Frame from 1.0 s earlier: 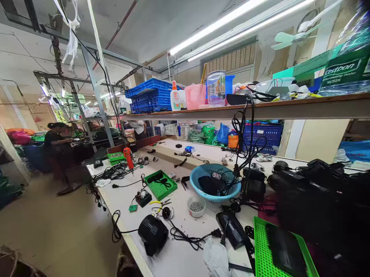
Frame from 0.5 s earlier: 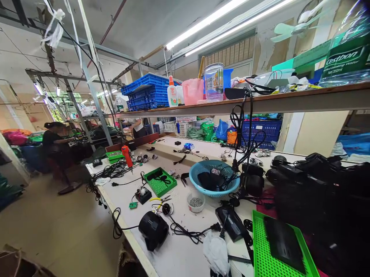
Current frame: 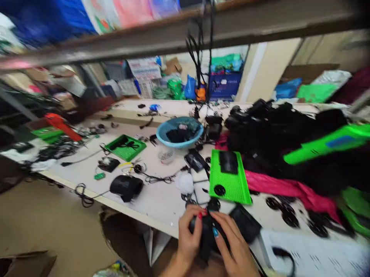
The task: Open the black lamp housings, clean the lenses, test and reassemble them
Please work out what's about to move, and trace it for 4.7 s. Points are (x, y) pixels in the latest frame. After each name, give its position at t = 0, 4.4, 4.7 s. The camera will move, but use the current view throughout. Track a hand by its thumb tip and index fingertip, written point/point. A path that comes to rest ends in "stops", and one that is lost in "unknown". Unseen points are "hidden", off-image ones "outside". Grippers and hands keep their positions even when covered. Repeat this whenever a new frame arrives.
black cylindrical lamp with bracket: (206, 233) (230, 260) (245, 271)
left hand: (201, 217)/(207, 220) (222, 230)/(229, 232) (236, 241)/(236, 230)
right hand: (219, 233)/(210, 217) outside/(261, 247) (260, 273)/(255, 243)

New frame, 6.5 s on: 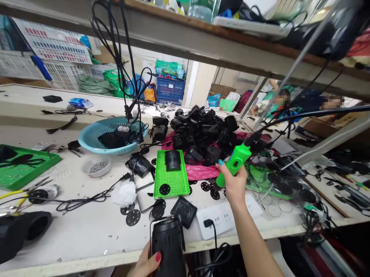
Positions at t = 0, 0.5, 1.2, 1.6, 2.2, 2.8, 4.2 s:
black cylindrical lamp with bracket: (168, 246) (169, 261) (173, 256) (168, 255) (183, 251) (200, 267) (194, 256)
green electric screwdriver: (234, 164) (248, 221) (234, 227) (227, 219) (323, 252) outside outside
left hand: (157, 247)/(164, 227) (165, 259)/(177, 241) (170, 250)/(168, 245) (167, 247)/(164, 240) (183, 245)/(181, 235) (204, 261)/(208, 255) (197, 245)/(194, 235)
right hand: (221, 162)/(226, 160) (250, 223)/(220, 206) (243, 250)/(202, 214) (230, 246)/(192, 207) (336, 274)/(239, 210) outside/(257, 249) outside

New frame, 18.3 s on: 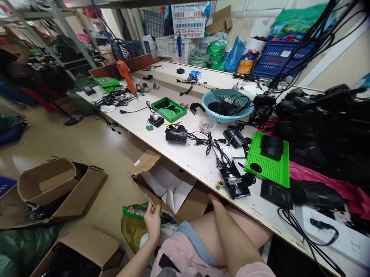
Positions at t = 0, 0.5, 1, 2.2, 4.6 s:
open lamp half with lens and circuit board: (234, 182) (234, 182) (234, 182) (234, 182) (224, 193)
cardboard box with white paper inside: (165, 185) (166, 183) (170, 174) (175, 174) (175, 174)
left hand: (160, 203)/(159, 201) (168, 206)/(163, 200) (186, 205)/(189, 202) (219, 168)/(217, 168) (228, 186)/(228, 179)

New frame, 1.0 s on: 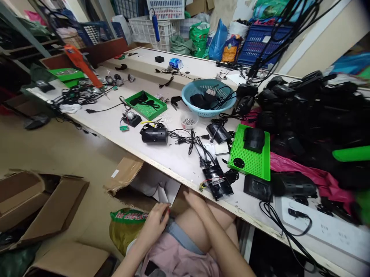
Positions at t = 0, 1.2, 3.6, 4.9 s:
open lamp half with lens and circuit board: (217, 181) (217, 181) (207, 195) (188, 222)
left hand: (169, 213)/(173, 208) (199, 172)/(198, 171) (209, 191)/(210, 182) (179, 218)/(188, 206)
right hand: (177, 198)/(179, 191) (224, 205)/(245, 184) (353, 238)/(343, 230) (294, 272)/(279, 246)

